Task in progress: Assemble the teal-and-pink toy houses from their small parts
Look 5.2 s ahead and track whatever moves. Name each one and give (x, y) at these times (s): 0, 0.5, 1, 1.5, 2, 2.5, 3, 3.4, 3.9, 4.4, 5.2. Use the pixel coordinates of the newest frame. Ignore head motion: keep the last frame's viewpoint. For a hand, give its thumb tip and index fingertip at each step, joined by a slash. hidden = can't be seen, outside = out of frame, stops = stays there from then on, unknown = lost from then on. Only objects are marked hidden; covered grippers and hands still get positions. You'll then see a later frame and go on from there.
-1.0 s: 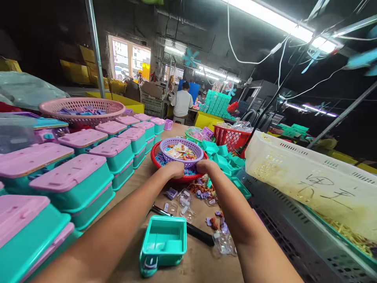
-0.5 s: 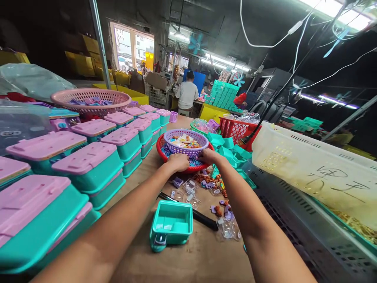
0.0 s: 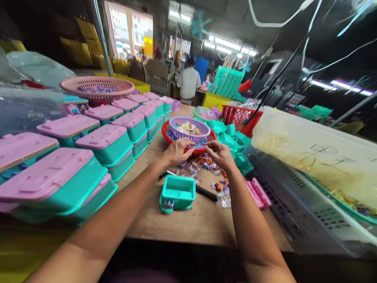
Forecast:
small pink knob: hidden hidden hidden (189, 206) (189, 205) (174, 206) (177, 205) (179, 205) (182, 206) stops
left hand: (191, 152)/(194, 147) (174, 207)/(172, 199) (176, 206)/(168, 205) (176, 202)/(167, 204) (168, 193)/(162, 202) (175, 200)/(166, 206) (175, 199)/(166, 205) (178, 199)/(169, 201) stops
right hand: (204, 149)/(202, 150) (187, 214)/(185, 212) (186, 213)/(183, 213) (193, 206)/(188, 205) (190, 204)/(190, 208) (179, 213)/(175, 212) (179, 213)/(176, 212) (179, 213)/(178, 211) (182, 214)/(180, 212) stops

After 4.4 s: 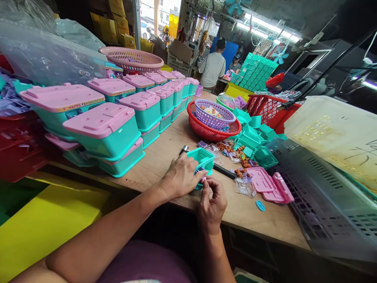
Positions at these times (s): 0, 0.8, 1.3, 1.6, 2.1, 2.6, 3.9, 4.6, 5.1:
teal toy house body: (201, 163) (202, 162) (203, 162) (202, 163) (201, 162) (197, 162) (193, 159) stops
small pink knob: (204, 179) (204, 180) (205, 181) (203, 182) (201, 183) (197, 178) (185, 171) stops
pink toy house lid: (260, 179) (260, 179) (260, 179) (260, 179) (260, 179) (260, 179) (260, 179) (244, 166) (255, 163)
left hand: (206, 172)/(196, 174) (206, 171)/(196, 173) (208, 174)/(197, 176) (207, 177)/(197, 179) (195, 181)/(193, 175) (194, 178)/(190, 175) unknown
right hand: (206, 184)/(204, 183) (206, 185)/(204, 183) (208, 187)/(204, 184) (207, 187)/(202, 183) (203, 185)/(200, 184) (203, 182)/(199, 181) (199, 171)/(200, 156) (249, 169)/(245, 166) (253, 171)/(252, 171)

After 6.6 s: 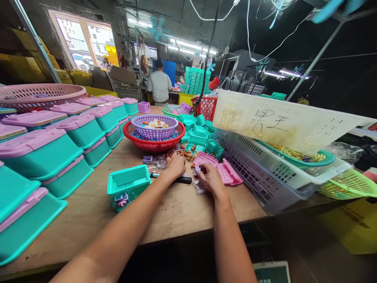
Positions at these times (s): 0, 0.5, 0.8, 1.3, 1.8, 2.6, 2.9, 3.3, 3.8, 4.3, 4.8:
teal toy house body: (128, 186) (128, 186) (128, 186) (128, 186) (134, 187) (121, 206) (124, 204) (127, 205) (125, 208) stops
small brown animal figure: hidden hidden (194, 166) (190, 168) (141, 193) (135, 198) (134, 201) (135, 194) (133, 199) (135, 200) (139, 202)
clear plastic window: hidden hidden hidden hidden (196, 190) (196, 190) (196, 190) (198, 186) (170, 196) (167, 200) (173, 195)
left hand: (186, 166)/(184, 163) (190, 164)/(192, 164) (192, 168)/(194, 164) (189, 176)/(188, 174) (136, 188)/(137, 187) (136, 192)/(131, 194) (137, 196)/(132, 194) (138, 201)/(133, 193) (128, 205)/(134, 196) (133, 210)/(134, 206) (138, 207)/(132, 205)
right hand: (199, 170)/(198, 166) (213, 168)/(209, 169) (205, 167)/(202, 167) (189, 171)/(189, 170) (141, 198)/(141, 193) (132, 201)/(135, 195) (139, 202)/(141, 196) (202, 183)/(206, 176) (180, 187)/(180, 188) (173, 193)/(173, 196) (176, 193)/(177, 197)

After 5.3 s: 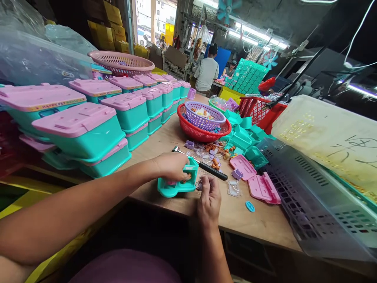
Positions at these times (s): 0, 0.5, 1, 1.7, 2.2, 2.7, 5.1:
teal toy house body: (179, 178) (179, 178) (179, 178) (179, 179) (180, 178) (174, 178) (192, 152)
left hand: (188, 179)/(184, 176) (190, 179)/(183, 174) (190, 178)/(183, 173) (190, 178)/(185, 175) (190, 176)/(186, 174) (194, 179)/(186, 180) (186, 173)/(189, 170)
right hand: (206, 178)/(200, 181) (203, 178)/(199, 181) (203, 180)/(199, 181) (201, 180)/(197, 182) (202, 178)/(199, 182) (190, 191)/(196, 170) (191, 171)/(194, 165)

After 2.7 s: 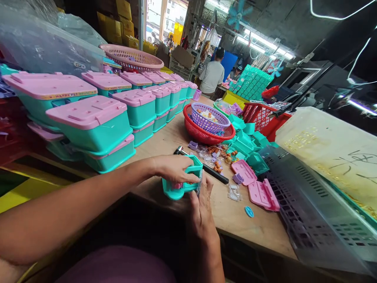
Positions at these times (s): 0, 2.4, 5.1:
teal toy house body: (183, 178) (190, 153) hidden
left hand: (200, 181)/(191, 181) (189, 173)/(193, 171) (337, 84)/(335, 94)
right hand: (194, 192)/(201, 171) (194, 172)/(198, 166) (357, 103)/(356, 110)

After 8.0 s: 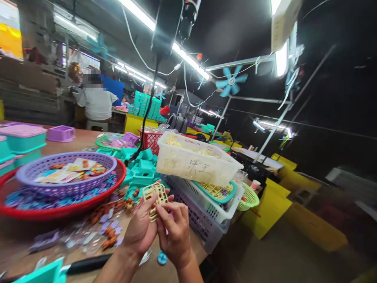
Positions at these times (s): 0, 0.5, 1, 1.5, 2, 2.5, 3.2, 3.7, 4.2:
bunch of yellow plastic part frames: (155, 200) (192, 142) (194, 145) (193, 148) (137, 230) outside outside outside hidden
yellow plastic part frame: hidden hidden hidden (213, 140) (140, 227) outside outside outside hidden
left hand: (161, 197)/(162, 185) (198, 141)/(193, 131) (201, 143)/(199, 139) (200, 145)/(200, 140) (144, 229)/(149, 208) outside outside outside unknown
right hand: (161, 221)/(156, 207) (212, 149)/(212, 148) (211, 152)/(212, 150) (221, 137)/(218, 138) (152, 227)/(146, 221) outside outside outside (85, 198)/(86, 198)

